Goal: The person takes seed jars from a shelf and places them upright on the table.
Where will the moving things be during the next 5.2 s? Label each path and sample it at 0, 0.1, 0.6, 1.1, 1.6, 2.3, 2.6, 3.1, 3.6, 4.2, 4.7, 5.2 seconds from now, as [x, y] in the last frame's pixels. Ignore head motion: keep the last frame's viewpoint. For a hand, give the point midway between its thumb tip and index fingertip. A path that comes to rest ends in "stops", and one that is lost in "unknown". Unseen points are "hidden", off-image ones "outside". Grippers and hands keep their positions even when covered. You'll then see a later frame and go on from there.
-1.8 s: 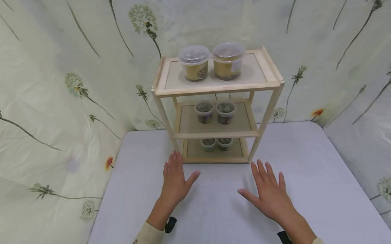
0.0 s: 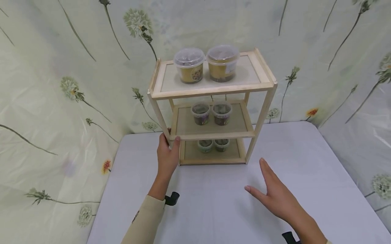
right hand: [259, 170] [259, 170] [261, 166] [265, 157] [270, 142] [271, 112] [273, 96] [269, 86] [264, 78] [245, 65] [237, 58] [231, 66]

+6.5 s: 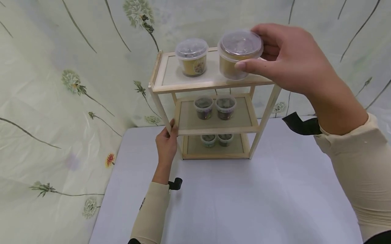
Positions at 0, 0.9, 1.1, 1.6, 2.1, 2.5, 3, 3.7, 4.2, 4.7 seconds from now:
clear lidded seed jar with yellow label: [239, 54] [251, 96] [255, 99] [263, 108] [269, 115] [273, 121] [273, 136] [272, 146] [266, 157] [262, 165]
right hand: [246, 57] [261, 100] [264, 105] [270, 113] [275, 119] [281, 123] [281, 135] [280, 145] [273, 155] [269, 163]

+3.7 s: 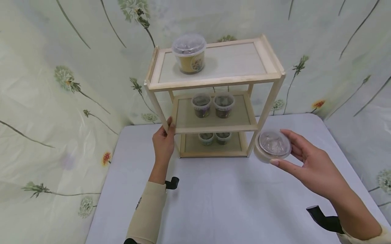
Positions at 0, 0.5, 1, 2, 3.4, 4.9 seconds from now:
clear lidded seed jar with yellow label: [272, 146] [265, 156] [261, 164] [262, 173] [264, 178] [263, 178]
right hand: [279, 145] [272, 155] [268, 162] [270, 171] [270, 176] [272, 175]

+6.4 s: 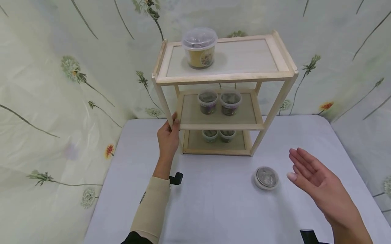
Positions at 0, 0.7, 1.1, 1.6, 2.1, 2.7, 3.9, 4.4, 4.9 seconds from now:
clear lidded seed jar with yellow label: [200, 48] [200, 48] [200, 48] [200, 48] [200, 48] [198, 48] [204, 48] [222, 42] [235, 61]
right hand: [297, 160] [308, 119] [289, 82] [256, 60] [228, 52] [204, 47] [210, 44] [232, 42] [247, 66]

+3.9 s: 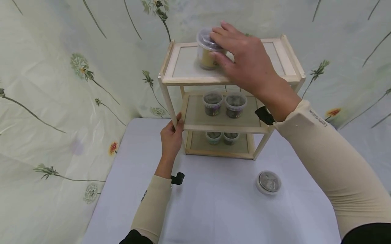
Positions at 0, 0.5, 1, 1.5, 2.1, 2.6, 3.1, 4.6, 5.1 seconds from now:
clear lidded seed jar with yellow label: [211, 49] [230, 44] [242, 64] [256, 97] [256, 140] [252, 161] [244, 177] stops
right hand: [218, 46] [239, 44] [254, 69] [272, 104] [270, 146] [263, 166] [252, 178] [249, 183] [247, 181]

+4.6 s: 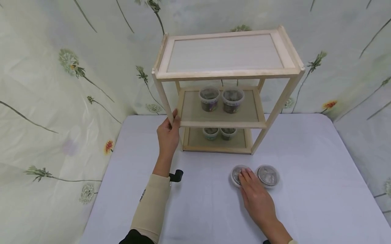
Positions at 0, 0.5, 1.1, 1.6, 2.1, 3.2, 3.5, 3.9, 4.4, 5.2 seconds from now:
right hand: [247, 179] [245, 176] [247, 178] [244, 178] [245, 173] [240, 118] [237, 100] [236, 88] [236, 94] [238, 95]

